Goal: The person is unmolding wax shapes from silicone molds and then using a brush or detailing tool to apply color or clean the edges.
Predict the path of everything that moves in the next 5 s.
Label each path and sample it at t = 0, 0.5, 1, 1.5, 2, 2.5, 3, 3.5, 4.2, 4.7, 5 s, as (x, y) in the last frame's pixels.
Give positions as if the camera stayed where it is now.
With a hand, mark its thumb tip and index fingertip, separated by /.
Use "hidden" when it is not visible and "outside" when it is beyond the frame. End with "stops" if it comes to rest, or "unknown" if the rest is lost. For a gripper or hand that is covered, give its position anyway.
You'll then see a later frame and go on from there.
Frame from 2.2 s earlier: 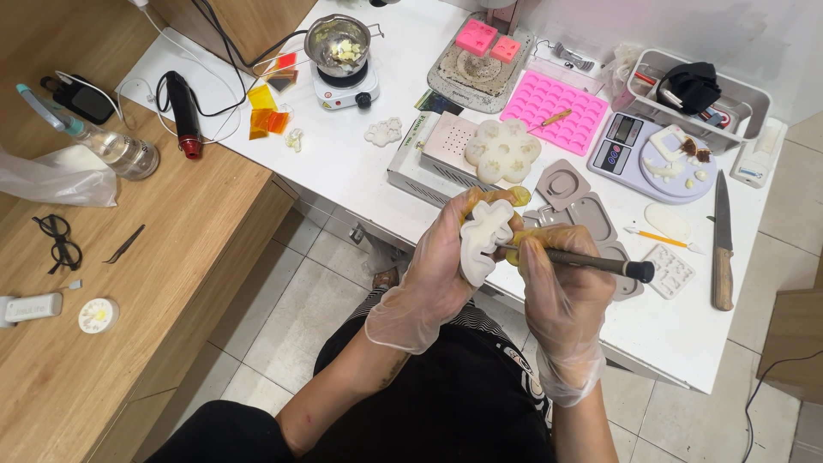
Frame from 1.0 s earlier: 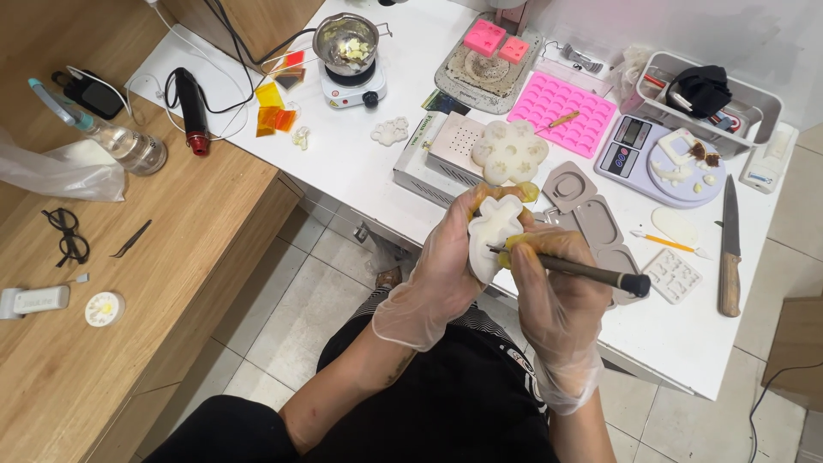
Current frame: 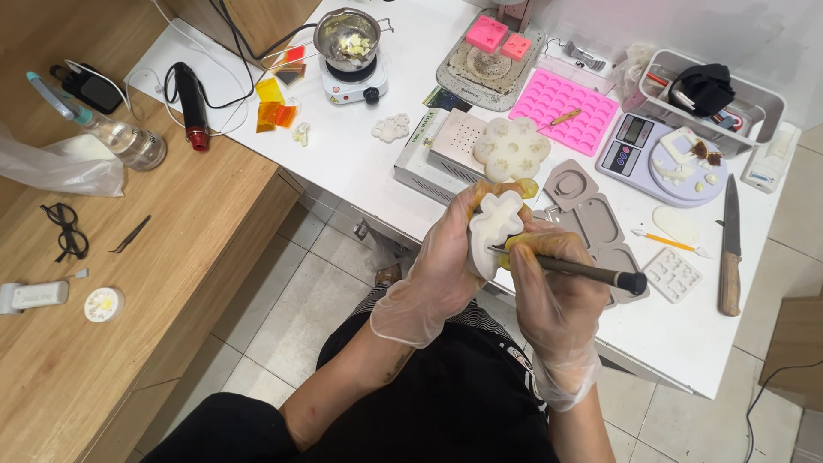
small white silicone mold: (492, 231) (494, 231) (493, 228) (469, 214) (463, 201) (423, 114) (346, 15) (324, 6) (330, 15) (326, 7) (320, 4)
metal detailing tool with black cap: (572, 268) (581, 259) (584, 265) (575, 254) (510, 198) (471, 107) (367, 56) (344, 33) (359, 8) (387, 5) (374, 51)
white wax shape: (494, 225) (496, 225) (494, 223) (468, 210) hidden hidden hidden hidden hidden (328, 17) (329, 16)
left hand: (476, 182)/(510, 192) (475, 180)/(516, 190) (475, 179)/(520, 187) (434, 164)/(483, 160) (441, 167)/(461, 177) (400, 75)/(423, 102) (348, 15)/(353, 37) outside/(325, 9) outside/(340, 18) outside/(325, 7) outside/(313, 2)
right hand: (510, 242)/(514, 250) (529, 240)/(530, 246) (523, 243)/(526, 250) (539, 217)/(531, 206) (472, 180)/(478, 166) (438, 96)/(433, 88) (349, 28)/outside (320, 19)/(336, 10) (330, 4)/(338, 9) outside (362, 35)/(378, 32)

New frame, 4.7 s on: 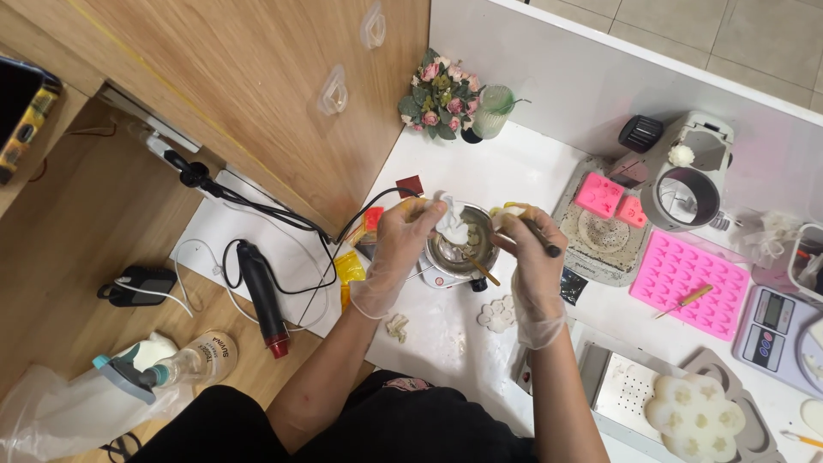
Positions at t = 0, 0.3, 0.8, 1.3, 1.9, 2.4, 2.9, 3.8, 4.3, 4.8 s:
small white silicone mold: (450, 219) (443, 216) (465, 223) (461, 232) (442, 226) (482, 229) (488, 242) (497, 245) (510, 236) (515, 242)
metal detailing tool with black cap: (536, 234) (495, 248) (495, 250) (494, 247) (485, 248) (510, 244) (519, 260) (528, 254) (547, 258) (565, 256)
white wax shape: (454, 231) (455, 231) hidden hidden (448, 240) hidden hidden hidden hidden (505, 249)
left hand: (446, 202)/(442, 209) (426, 198)/(430, 208) (477, 231)/(463, 227) (469, 238)/(456, 241) (433, 212)/(436, 215) (475, 228)/(461, 193) (486, 229)/(479, 215) (466, 235)/(474, 222) (496, 234)/(490, 222) (490, 259)/(505, 232)
right hand: (500, 219)/(502, 214) (482, 233)/(493, 220) (469, 229)/(481, 219) (470, 245)/(468, 232) (472, 247)/(473, 224) (481, 226)/(487, 225) (490, 237)/(489, 230) (505, 237)/(502, 243) (516, 238)/(518, 239) (524, 240)/(521, 238)

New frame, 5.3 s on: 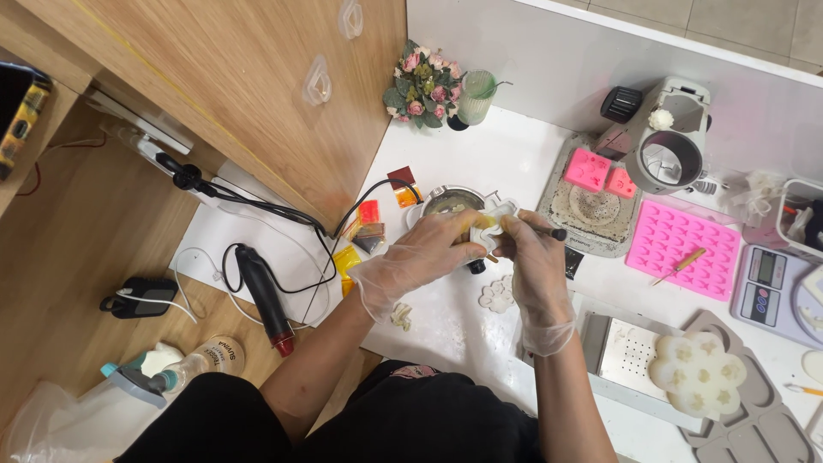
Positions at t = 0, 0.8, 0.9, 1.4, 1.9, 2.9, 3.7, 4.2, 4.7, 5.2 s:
small white silicone mold: (494, 223) (506, 222) (506, 220) (509, 215) (504, 218) (532, 220) (476, 282) (561, 304) (577, 271) (663, 290)
metal detailing tool with black cap: (540, 230) (546, 234) (543, 235) (553, 241) (549, 241) (574, 248) (565, 336) outside (783, 429) (770, 389)
white wax shape: (486, 235) (488, 230) (488, 230) (490, 227) (486, 231) (458, 225) stops
gray multi-cavity mold tray: (747, 399) (747, 399) (747, 399) (747, 399) (747, 399) (747, 399) (747, 399) (747, 399) (748, 402) (704, 404)
left hand: (483, 251)/(483, 226) (462, 221)/(462, 212) (465, 221)/(474, 211) (486, 240)/(492, 216) (487, 249)/(480, 224) (450, 221)/(452, 214) (486, 275)/(487, 257) (566, 307)/(574, 277) (576, 265)/(585, 259) (732, 317)/(681, 300)
right hand: (505, 220)/(506, 220) (512, 224)/(512, 225) (513, 225)/(516, 224) (521, 221)/(517, 215) (520, 227)/(516, 222) (545, 225)/(541, 227) (537, 314)/(551, 294) (733, 449)/(735, 428) (767, 443)/(757, 449) (762, 403)/(757, 409)

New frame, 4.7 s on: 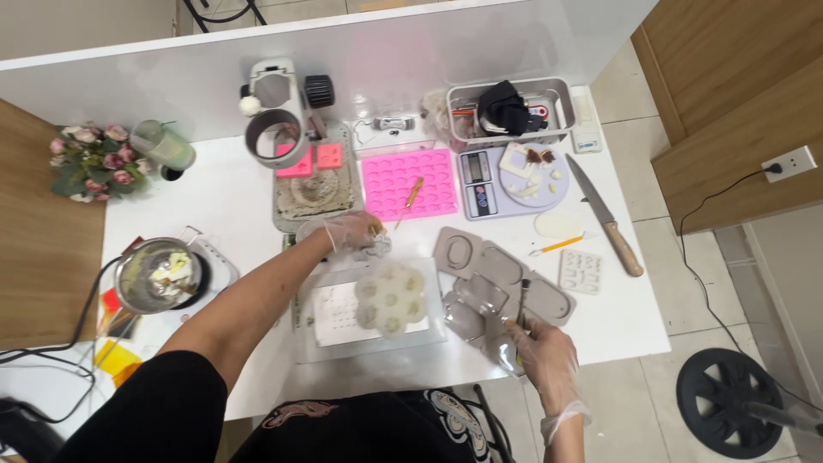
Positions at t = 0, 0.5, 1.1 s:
small white silicone mold: (377, 244) (395, 238) (395, 238)
metal detailing tool with black cap: (522, 306) (540, 269) (524, 256)
translucent flower-shaped silicone mold: (390, 297) (390, 297) (408, 305)
left hand: (367, 241)/(379, 230) (421, 241)/(405, 241) (404, 294)/(395, 275)
right hand: (510, 325)/(515, 332) (534, 284)/(542, 289) (540, 273)/(545, 280)

